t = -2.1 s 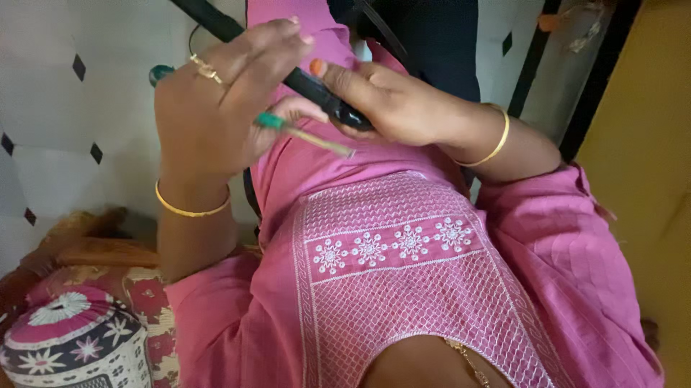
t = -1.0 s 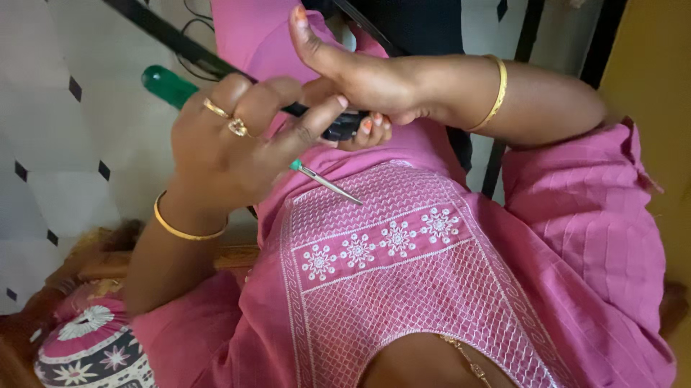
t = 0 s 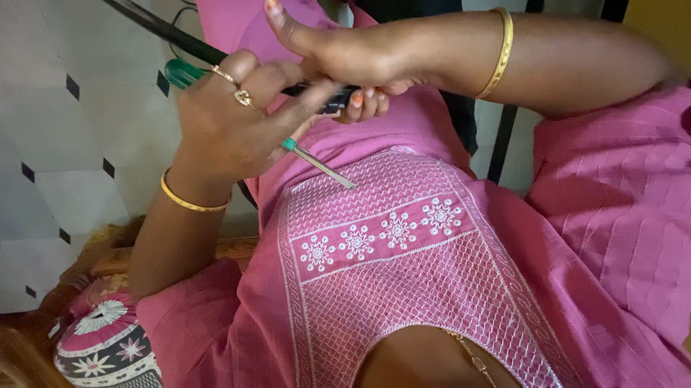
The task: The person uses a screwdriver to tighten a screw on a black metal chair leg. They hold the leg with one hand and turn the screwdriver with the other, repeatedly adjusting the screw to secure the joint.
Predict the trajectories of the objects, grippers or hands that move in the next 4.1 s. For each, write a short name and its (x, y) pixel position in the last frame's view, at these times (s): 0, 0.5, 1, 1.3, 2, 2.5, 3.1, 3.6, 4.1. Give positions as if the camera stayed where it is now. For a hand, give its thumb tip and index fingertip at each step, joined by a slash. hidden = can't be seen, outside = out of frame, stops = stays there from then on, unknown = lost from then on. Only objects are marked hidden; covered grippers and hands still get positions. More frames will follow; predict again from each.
green-handled screwdriver: (278, 137) (254, 123) (257, 73) (272, 64) (269, 70) (261, 87) (254, 140) (257, 143) (260, 115)
curved black rim with screw joint: (284, 86) (262, 67) (257, 36) (272, 37) (270, 49) (260, 63) (238, 107) (244, 108) (244, 54)
left hand: (306, 100)/(337, 79) (294, 91)/(305, 64) (300, 39)/(262, 11) (305, 35)/(284, 17) (290, 50)/(284, 27) (286, 66)/(274, 41) (261, 119)/(247, 112) (270, 123)/(254, 91) (276, 95)/(258, 58)
right hand: (280, 19)/(317, 112) outside/(287, 49) (314, 36)/(319, 23) (315, 35)/(323, 29) (312, 33)/(323, 24) (316, 45)/(326, 40) (306, 91)/(321, 79) (317, 89)/(346, 90) (318, 67)/(330, 84)

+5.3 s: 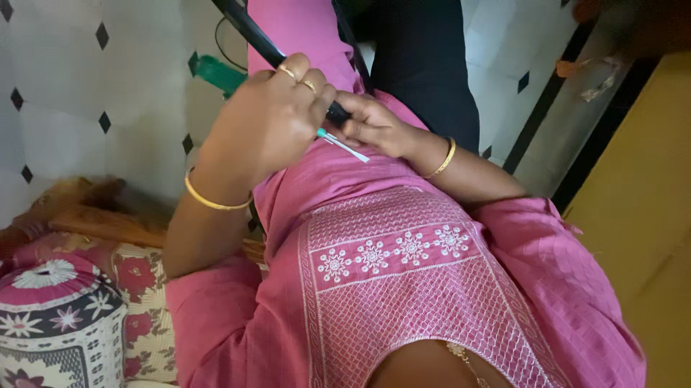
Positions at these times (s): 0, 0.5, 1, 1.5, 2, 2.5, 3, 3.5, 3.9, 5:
green-handled screwdriver: (302, 121) (308, 126) (239, 139) (249, 124) (238, 141) (204, 113) (216, 46) (209, 59) (239, 72) (271, 73)
curved black rim with screw joint: (292, 73) (296, 61) (300, 74) (307, 77) (304, 79) (309, 56) (301, 64) (297, 67) (300, 81) (306, 66)
left hand: (316, 111)/(321, 91) (328, 118)/(340, 87) (261, 153)/(264, 122) (260, 123)/(265, 103) (242, 138)/(225, 121) (226, 148)/(210, 109) (296, 52)/(251, 54) (306, 63)/(254, 59) (331, 95)/(277, 82) (343, 86)/(299, 85)
right hand: (348, 126)/(323, 124) (340, 122)/(331, 120) (334, 128)/(332, 129) (337, 129)/(332, 125) (337, 130)/(332, 122) (347, 105)/(337, 109) (326, 112)/(321, 116) (352, 65)/(328, 113) (334, 82)/(315, 95) (334, 66)/(326, 96)

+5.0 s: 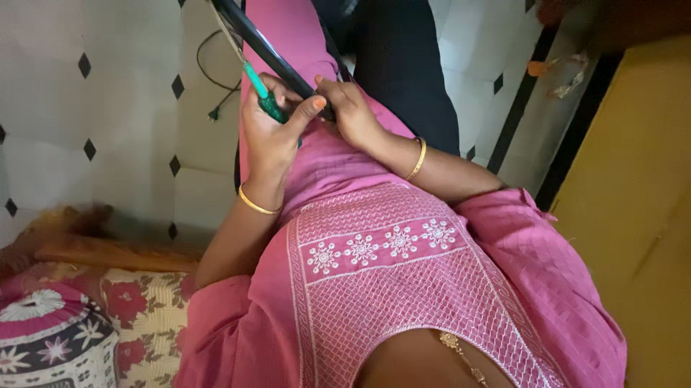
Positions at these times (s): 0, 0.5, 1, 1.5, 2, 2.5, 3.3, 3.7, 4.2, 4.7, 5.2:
green-handled screwdriver: (256, 82) (260, 72) (232, 56) (229, 50) (226, 59) (211, 56) (236, 46) (264, 55) (283, 71) (254, 73) (265, 76)
curved black rim with screw joint: (290, 75) (291, 61) (272, 52) (269, 51) (266, 53) (264, 54) (281, 53) (297, 74) (309, 77) stops
left hand: (325, 92)/(283, 92) (332, 97)/(286, 81) (317, 83)/(266, 68) (308, 84)/(256, 64) (293, 68)/(255, 65) (282, 69)/(245, 65) (305, 69)/(263, 59) (309, 94)/(278, 72) (323, 94)/(296, 73) (317, 89)/(276, 74) (322, 90)/(282, 86)
right hand: (318, 75)/(311, 104) (318, 57)/(319, 94) (318, 41)/(310, 102) (314, 87)/(311, 97) (313, 84)/(314, 97) (310, 100)/(311, 98) (323, 94)/(313, 44) (328, 119)/(305, 56) (306, 125)/(298, 69) (308, 119)/(301, 70) (306, 120)/(308, 47)

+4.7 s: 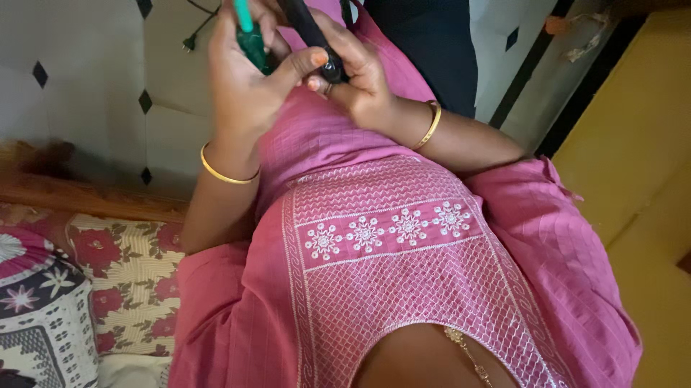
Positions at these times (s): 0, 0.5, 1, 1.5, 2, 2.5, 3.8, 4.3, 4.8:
green-handled screwdriver: (244, 16) (257, 22) (248, 27) (221, 47) (231, 46) (288, 68) (280, 42) (258, 68) (189, 70)
curved black rim with screw joint: (309, 31) (308, 34) (301, 29) (268, 22) (272, 36) (307, 54) (331, 37) (306, 33) outside
left hand: (322, 45)/(273, 20) (326, 46)/(279, 36) (321, 41)/(273, 46) (313, 90)/(254, 59) (314, 95)/(258, 65) (334, 90)/(304, 70) (348, 84)/(290, 25) (321, 67)/(281, 59) (290, 62)/(234, 53)
right hand: (306, 80)/(302, 17) (303, 81)/outside (297, 75)/outside (274, 81)/outside (285, 100)/(277, 5) (323, 112)/(294, 5) (321, 26)/(312, 41) (286, 16)/(273, 19) outside

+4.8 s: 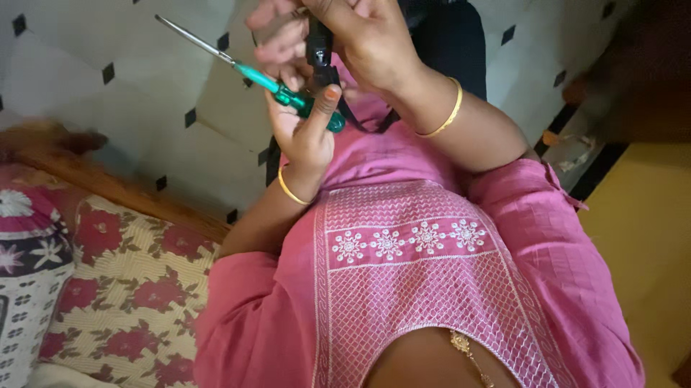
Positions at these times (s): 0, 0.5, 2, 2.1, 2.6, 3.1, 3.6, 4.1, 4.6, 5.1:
green-handled screwdriver: (257, 77) (168, 75) (128, 91) (127, 100) (149, 85) (232, 107) (281, 106) (282, 96) (257, 85) (260, 78)
curved black rim with screw joint: (320, 27) outside (224, 7) (215, 6) (209, 15) (281, 32) (331, 47) (323, 46) (332, 40) (327, 51)
left hand: (338, 83)/(294, 70) (288, 77)/(225, 58) (244, 76)/(187, 86) (237, 76)/(186, 90) (255, 68)/(198, 70) (323, 85)/(274, 92) (339, 86)/(309, 96) (337, 77)/(313, 88) (341, 77)/(292, 75) (342, 93)/(292, 60)
right hand: outside/(274, 14) outside (205, 4)/outside (204, 12)/outside (193, 46)/(178, 39) (325, 87)/(287, 20) (335, 103)/(312, 65) (327, 97)/(307, 67) (334, 111)/(307, 60) (338, 91)/(307, 66)

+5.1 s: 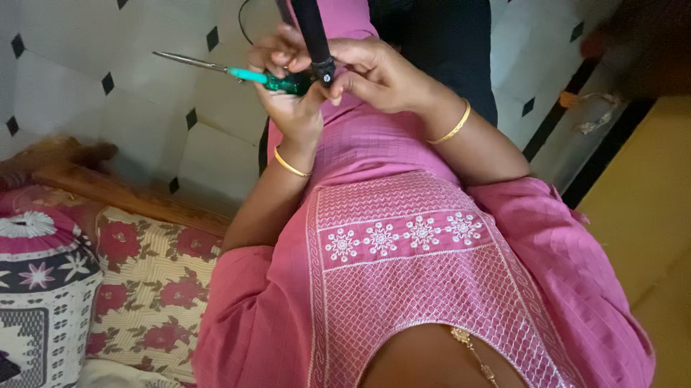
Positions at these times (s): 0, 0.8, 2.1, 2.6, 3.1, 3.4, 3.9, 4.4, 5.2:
green-handled screwdriver: (246, 74) (249, 60) (179, 63) (272, 117) (268, 97) (274, 87) (280, 87) (287, 52) (303, 87)
curved black rim with screw joint: (315, 41) (311, 41) (330, 14) (322, 25) (319, 22) (323, 12) (322, 20) (317, 29) (318, 46)
left hand: (334, 84)/(279, 52) (332, 76)/(291, 56) (209, 93)/(176, 75) (247, 141)/(224, 123) (233, 134)/(219, 106) (238, 119)/(227, 87) (250, 115)/(235, 82) (258, 71)/(245, 45) (269, 118)/(265, 89)
right hand: (329, 84)/(294, 59) (325, 79)/(297, 66) (352, 51)/(323, 48) (362, 60)/(329, 47) (391, 58)/(337, 36) (393, 54)/(336, 29) (390, 61)/(340, 25) (383, 62)/(337, 30) (393, 74)/(347, 53)

